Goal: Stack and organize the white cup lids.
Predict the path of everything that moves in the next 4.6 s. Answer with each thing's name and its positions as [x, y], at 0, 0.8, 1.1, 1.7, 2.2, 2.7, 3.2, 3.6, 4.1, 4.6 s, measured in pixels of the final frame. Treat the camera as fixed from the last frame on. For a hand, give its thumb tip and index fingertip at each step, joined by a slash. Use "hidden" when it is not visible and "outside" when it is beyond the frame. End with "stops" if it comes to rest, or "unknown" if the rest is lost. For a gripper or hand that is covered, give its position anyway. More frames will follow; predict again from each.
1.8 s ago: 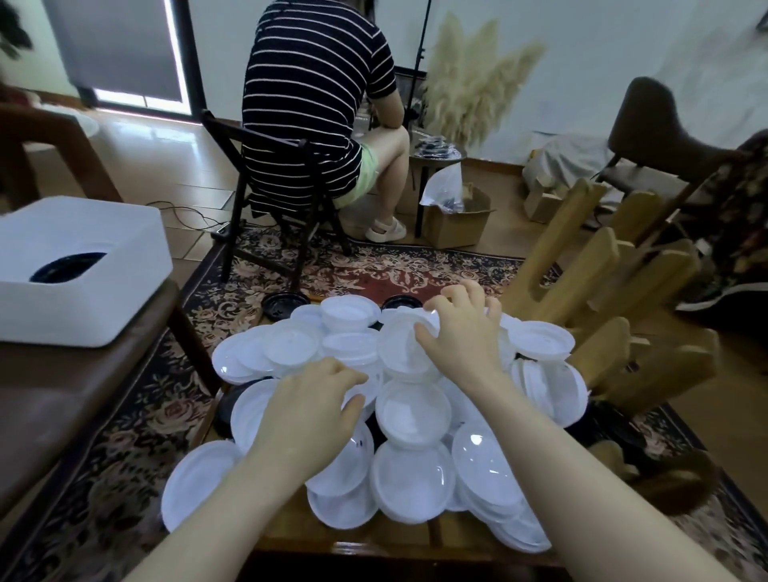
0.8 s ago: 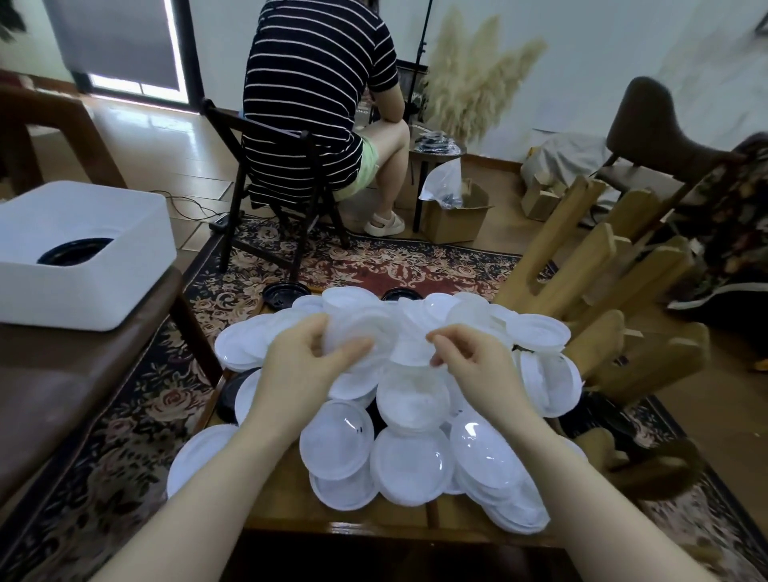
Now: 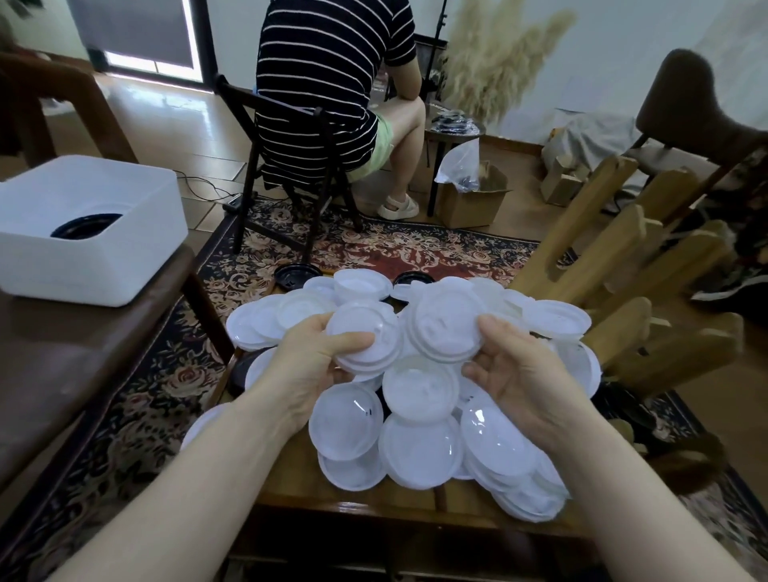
stack of white cup lids: [364, 336] [382, 400] [406, 356] [342, 334] [349, 342] [393, 352] [413, 345] [401, 353] [397, 364] [400, 362]
white cup lid: [449, 320] [390, 391] hidden hidden hidden hidden hidden hidden hidden hidden
white cup lid: [420, 388] hidden hidden [418, 393] [453, 350] [427, 339] [418, 335] hidden hidden hidden
left hand: [371, 338]/[367, 318] [373, 322]/[394, 346] [407, 354]/[409, 345] [349, 333]/[342, 324] [355, 340]/[352, 326] [396, 354]/[392, 330] [387, 331]/[403, 330] [401, 350]/[399, 336] [398, 357]/[397, 343] [400, 350]/[400, 338]
right hand: [475, 318]/[458, 316] [403, 374]/[393, 361] [426, 353]/[423, 340] [406, 421]/[411, 367] [437, 374]/[439, 337] [459, 330]/[434, 346] [440, 344]/[430, 357] [439, 346]/[451, 349] [500, 319]/[490, 327] [515, 298]/[504, 297]

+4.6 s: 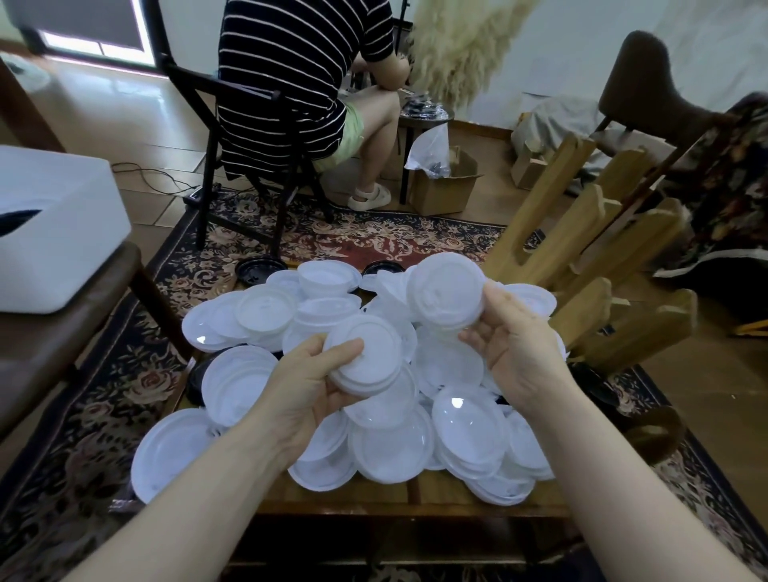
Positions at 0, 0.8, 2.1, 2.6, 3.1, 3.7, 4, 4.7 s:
stack of white cup lids: [364, 355] [362, 354] [367, 356] [360, 351] [360, 347] [358, 354] [339, 339] [361, 352]
white cup lid: [446, 290] [451, 302] [425, 306] [384, 327] [362, 339] hidden hidden hidden
white cup lid: hidden hidden hidden [449, 298] [449, 298] [451, 300] [445, 291] [365, 330]
left hand: [362, 343]/[364, 331] [357, 339]/[360, 330] [360, 341]/[354, 307] [338, 328]/[342, 305] [354, 336]/[343, 304] [359, 348]/[350, 307] [339, 334]/[333, 295] [334, 323]/[345, 311]
right hand: [478, 284]/[467, 284] [417, 328]/[415, 325] [464, 291]/[436, 306] [415, 338]/[398, 322] [388, 354]/[387, 331] [431, 312]/[442, 280] [422, 309]/[451, 252] [358, 369]/[377, 314]

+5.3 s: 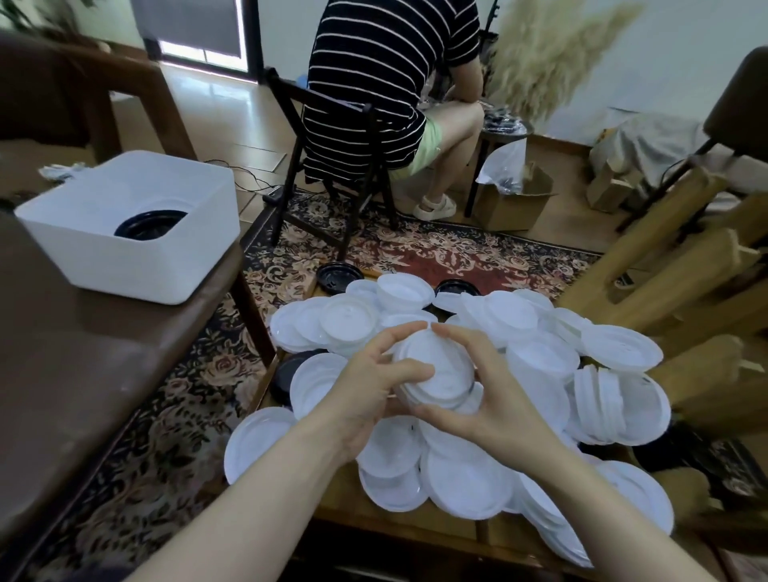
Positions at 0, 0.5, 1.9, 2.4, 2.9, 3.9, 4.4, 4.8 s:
stack of white cup lids: [432, 368] [254, 274] [274, 281] [303, 287] [319, 279] [276, 274] [364, 315] [421, 381]
white cup lid: [349, 319] [349, 319] [346, 303] [354, 227] [327, 264] hidden hidden hidden
white cup lid: hidden hidden hidden [339, 317] [345, 307] [353, 291] [492, 312] [484, 368]
left hand: [434, 375]/[434, 329] [250, 265]/[233, 235] [270, 267]/[256, 240] [299, 273]/[290, 244] [291, 246]/[313, 247] [270, 257]/[260, 233] [359, 290]/[356, 270] [412, 341]/[423, 332]
right hand: [415, 404]/[430, 327] [362, 321]/[372, 264] [330, 336]/[338, 275] [344, 217]/[345, 227] [314, 296]/[331, 247] [335, 309]/[344, 252] [490, 306]/[503, 287] [475, 398]/[496, 358]

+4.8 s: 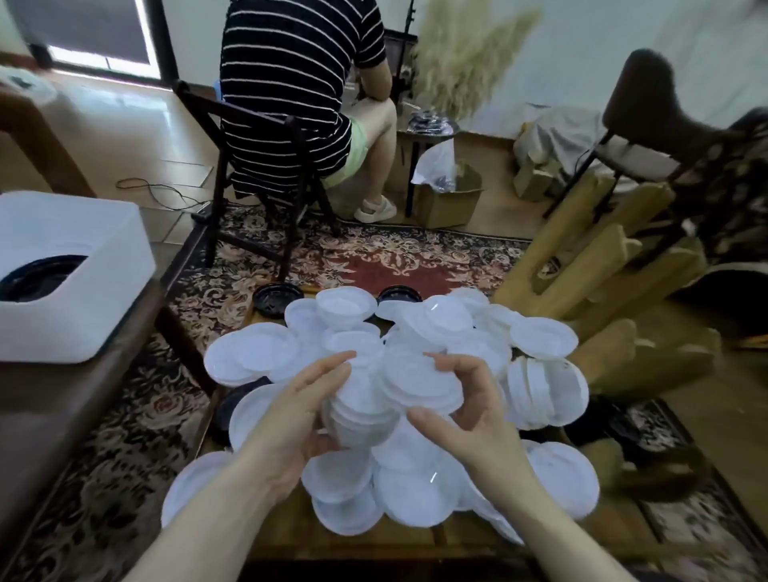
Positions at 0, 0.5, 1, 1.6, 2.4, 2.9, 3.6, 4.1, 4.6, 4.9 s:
stack of white cup lids: [362, 402] [402, 396] [434, 395] [423, 377] [436, 380] [429, 381] [402, 357] [407, 363] [406, 368] [411, 380]
white cup lid: [544, 336] [544, 336] [544, 336] [542, 336] [451, 351] hidden hidden hidden hidden hidden
nested white cup lids: hidden hidden hidden hidden [527, 322] [513, 321] [499, 320] [500, 322] [498, 339] [491, 347]
left hand: [349, 365]/[360, 352] [391, 360]/[396, 345] [453, 400]/[433, 342] [419, 359]/[420, 324] [425, 352]/[421, 324] [432, 371]/[425, 333] [400, 344]/[394, 304] [407, 348]/[404, 311] [406, 352]/[402, 315] [413, 361]/[409, 324]
right hand: [410, 418]/[430, 371] [392, 420]/[412, 351] [410, 428]/[433, 349] [547, 358]/[545, 362] [478, 354]/[476, 343] [499, 321]/[503, 310] [501, 345]/[488, 292] [514, 334]/[490, 304] [496, 348]/[484, 312] [476, 350]/[489, 312]

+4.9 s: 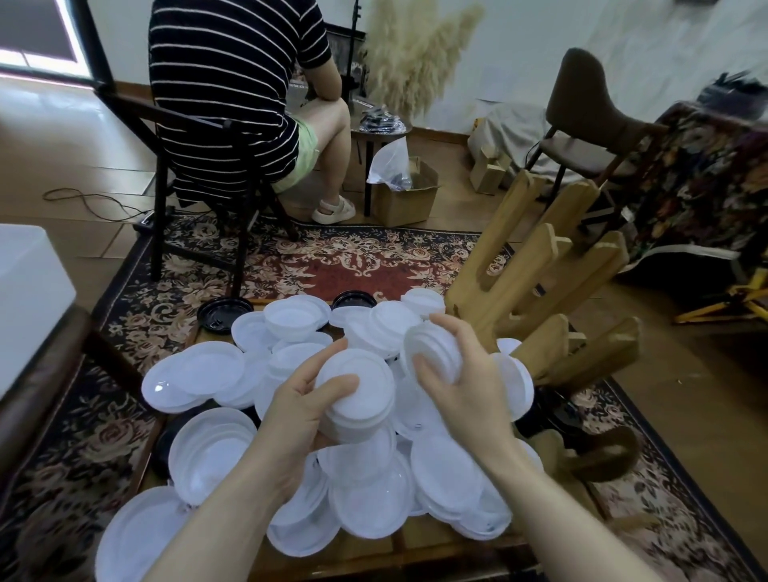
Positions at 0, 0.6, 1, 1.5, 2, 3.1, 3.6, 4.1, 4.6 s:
stack of white cup lids: [354, 394] [357, 406] [360, 409] [349, 404] [346, 406] [333, 387] [332, 380] [374, 414] [365, 402]
nested white cup lids: [432, 353] [404, 381] [418, 372] [393, 376] [387, 386] [403, 416] [407, 417] [389, 396] hidden
left hand: [355, 374]/[350, 337] [360, 385]/[355, 346] [388, 385]/[366, 345] [364, 382]/[349, 345] [350, 385]/[346, 349] [326, 347]/[332, 333] [334, 362]/[325, 331] [365, 374]/[381, 353] [369, 394]/[363, 353]
right hand: [419, 357]/[428, 318] [398, 391]/[395, 343] [380, 386]/[414, 332] [405, 376]/[418, 334] [408, 373]/[407, 343] [375, 444]/[371, 370] [378, 441]/[369, 367] [358, 423]/[371, 350] [383, 393]/[376, 340]

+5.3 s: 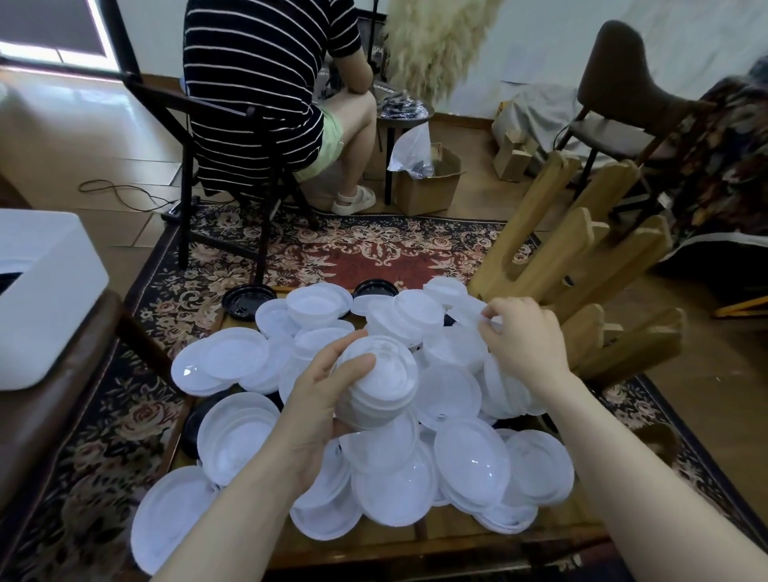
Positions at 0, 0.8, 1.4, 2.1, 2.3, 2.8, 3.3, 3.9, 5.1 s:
stack of white cup lids: [376, 380] [396, 391] [410, 412] [379, 412] [382, 408] [412, 438] [428, 447] [424, 447] [413, 449]
white cup lid: [474, 313] [420, 360] [414, 396] hidden hidden hidden hidden hidden hidden
nested white cup lids: [509, 383] [509, 383] [509, 383] [507, 384] [506, 381] [519, 396] [459, 431] hidden hidden
white cup lid: hidden hidden [456, 353] [456, 353] [456, 353] [456, 353] hidden hidden [455, 379]
left hand: [370, 357]/[373, 327] [381, 357]/[386, 332] [405, 387]/[412, 362] [366, 398]/[376, 372] [369, 392]/[378, 369] [409, 421]/[407, 385] [420, 415]/[427, 385] [437, 441]/[420, 392] [425, 432]/[406, 380]
right hand: [485, 313]/[485, 317] [445, 379]/[430, 372] [436, 414]/[429, 373] [511, 409]/[500, 335] [516, 410]/[501, 340] [496, 428]/[516, 348] [436, 478]/[440, 380] [450, 428]/[461, 355] [497, 400]/[473, 387]

